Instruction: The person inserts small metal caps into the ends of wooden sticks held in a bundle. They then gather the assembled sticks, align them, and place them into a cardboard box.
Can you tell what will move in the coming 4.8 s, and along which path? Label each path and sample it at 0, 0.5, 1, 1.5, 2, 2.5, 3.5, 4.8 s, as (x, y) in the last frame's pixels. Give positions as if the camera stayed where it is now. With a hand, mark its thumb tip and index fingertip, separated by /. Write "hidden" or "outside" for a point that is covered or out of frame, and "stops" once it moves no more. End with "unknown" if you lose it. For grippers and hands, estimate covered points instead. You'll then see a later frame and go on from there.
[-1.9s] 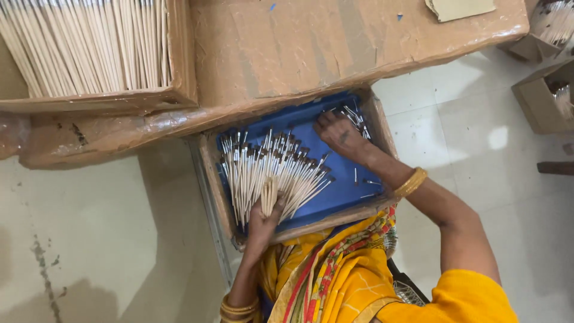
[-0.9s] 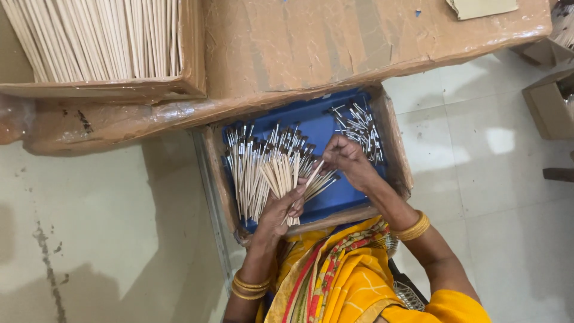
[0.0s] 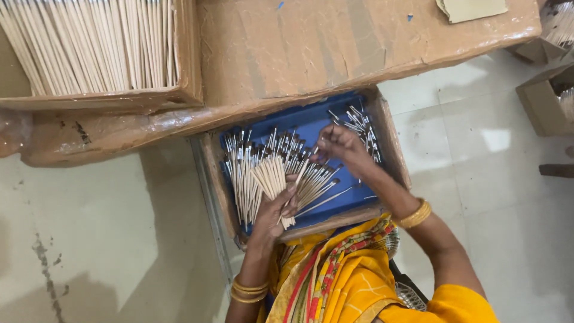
bundle of wooden sticks: (274, 184) (290, 194) (268, 193) (278, 183) (298, 198) (269, 188) (284, 187) (280, 185)
small metal cap with bristles: (317, 148) (317, 164) hidden hidden hidden hidden hidden hidden
left hand: (294, 188)/(297, 178) (301, 198)/(303, 188) (279, 195)/(281, 187) (297, 186)/(301, 179) (292, 202)/(294, 187) (281, 191)/(262, 178) (302, 190)/(306, 183) (299, 191)/(302, 181)
right hand: (321, 142)/(319, 141) (316, 161)/(318, 162) (333, 119)/(334, 118) (326, 145)/(324, 147) (313, 160)/(315, 164) (340, 132)/(338, 122) (326, 148)/(325, 152) (323, 151)/(322, 154)

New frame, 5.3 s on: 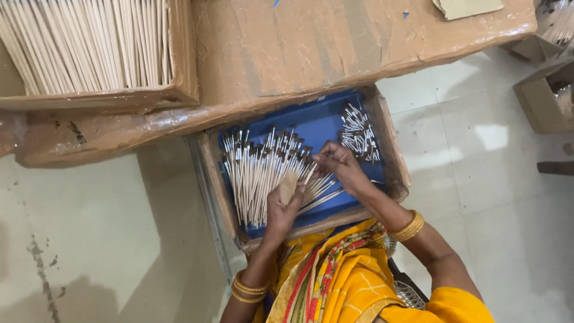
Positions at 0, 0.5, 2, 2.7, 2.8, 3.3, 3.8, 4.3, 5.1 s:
bundle of wooden sticks: (287, 188) (268, 196) (283, 187) (277, 193) (274, 193) (282, 187) (286, 191) (265, 191) (279, 190)
left hand: (302, 191)/(304, 183) (279, 200)/(280, 195) (304, 192)/(306, 188) (286, 196)/(276, 189) (281, 196)/(270, 184) (297, 190)/(300, 182) (297, 194)/(299, 185) (276, 193)/(278, 185) (297, 193)/(300, 186)
right hand: (316, 158)/(319, 161) (342, 114)/(347, 119) (327, 163)/(328, 163) (341, 117)/(339, 111) (332, 122)/(332, 103) (325, 145)/(324, 146) (316, 160)/(316, 163) (348, 112)/(346, 101) (323, 151)/(323, 153)

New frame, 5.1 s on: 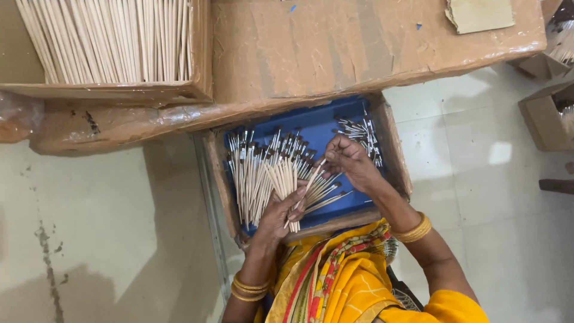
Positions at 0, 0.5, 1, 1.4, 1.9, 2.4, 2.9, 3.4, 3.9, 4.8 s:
bundle of wooden sticks: (285, 187) (307, 197) (270, 192) (281, 185) (288, 186) (289, 188) (278, 193) (290, 180) (286, 186) (274, 191)
small metal cap with bristles: hidden hidden hidden (333, 132) (326, 163) (325, 163) hidden hidden hidden hidden
left hand: (302, 191)/(306, 184) (303, 197)/(307, 181) (280, 199)/(283, 193) (299, 190)/(299, 185) (310, 189)/(312, 188) (310, 190)/(312, 184) (283, 200)/(283, 189) (302, 182)/(299, 173) (303, 188)/(307, 179) (282, 200)/(283, 189)
right hand: (330, 151)/(330, 153) (320, 158)/(323, 160) (356, 117)/(359, 102) (338, 130)/(338, 126) (329, 158)/(330, 160) (327, 157)/(329, 156) (340, 143)/(334, 134) (339, 138)/(336, 131) (338, 137)/(336, 136) (343, 128)/(339, 124)

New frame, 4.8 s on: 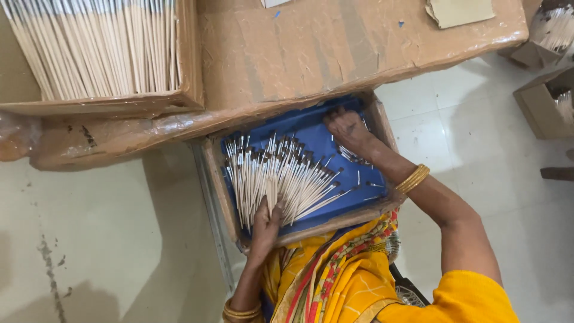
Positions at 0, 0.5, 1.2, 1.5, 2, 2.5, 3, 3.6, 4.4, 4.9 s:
bundle of wooden sticks: (271, 195) (283, 187) (282, 194) (275, 189) (286, 188) (286, 194) (273, 195) (290, 195) (284, 197) (273, 194)
left hand: (279, 203)/(280, 193) (297, 192)/(302, 181) (288, 197)/(287, 188) (286, 192)/(291, 185) (303, 192)/(306, 186) (279, 197)/(280, 182) (289, 194)/(290, 183) (303, 197)/(307, 192) (278, 204)/(278, 187) (291, 196)/(291, 184)
right hand: (336, 129)/(332, 125) (323, 148)/(322, 149) (335, 144)/(328, 136) (322, 129)/(325, 124) (323, 156)/(322, 158) (333, 136)/(330, 133) (323, 131)/(326, 127) (320, 162)/(320, 164) (348, 137)/(337, 125) (328, 133)/(329, 132)

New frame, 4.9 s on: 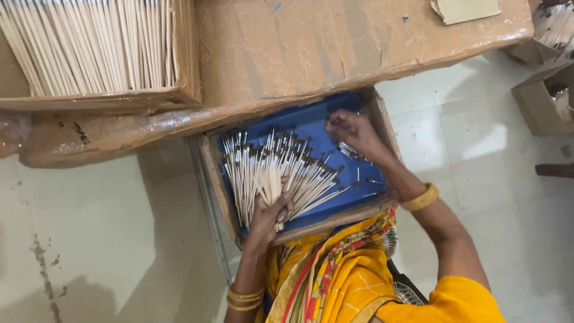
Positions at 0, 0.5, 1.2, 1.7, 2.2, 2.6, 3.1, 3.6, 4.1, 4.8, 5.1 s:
bundle of wooden sticks: (272, 189) (286, 184) (270, 189) (288, 183) (293, 186) (265, 188) (286, 186) (278, 194) (276, 189) (297, 188) (275, 194)
left hand: (290, 192)/(291, 179) (306, 188)/(308, 180) (284, 197)/(284, 194) (306, 186)/(309, 182) (305, 190)/(307, 178) (273, 193)/(277, 183) (303, 188)/(307, 180) (281, 200)/(280, 190) (291, 193)/(294, 179) (297, 198)/(301, 187) (283, 200)/(285, 193)
right hand: (329, 129)/(329, 128) (319, 158)/(320, 161) (340, 113)/(345, 123) (328, 147)/(325, 149) (320, 157)/(320, 161) (336, 116)/(335, 111) (326, 150)/(327, 153) (343, 132)/(339, 124) (339, 119)/(340, 114) (324, 160)/(323, 161) (349, 123)/(344, 115)

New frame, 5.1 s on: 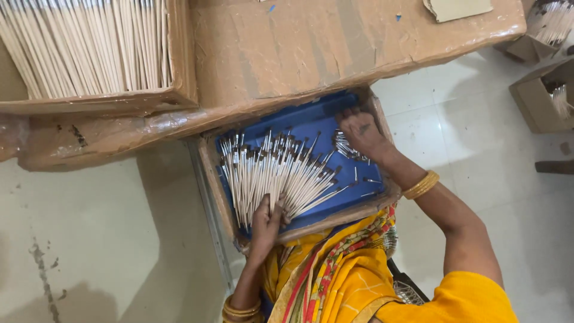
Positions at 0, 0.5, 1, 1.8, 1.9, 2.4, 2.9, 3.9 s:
bundle of wooden sticks: (274, 196) (287, 186) (289, 187) (287, 192) (270, 195) (284, 185) (296, 190) (285, 186)
left hand: (282, 201)/(284, 194) (299, 189)/(306, 178) (302, 189)/(309, 182) (283, 197)/(282, 188) (280, 197)/(286, 195) (296, 190)/(303, 180) (298, 196)/(300, 191) (299, 190)/(307, 181)
right hand: (346, 123)/(341, 115) (326, 146)/(326, 146) (327, 151)/(326, 153) (332, 136)/(334, 129) (340, 120)/(340, 109) (319, 150)/(320, 151) (314, 164)/(316, 167) (324, 151)/(323, 152)

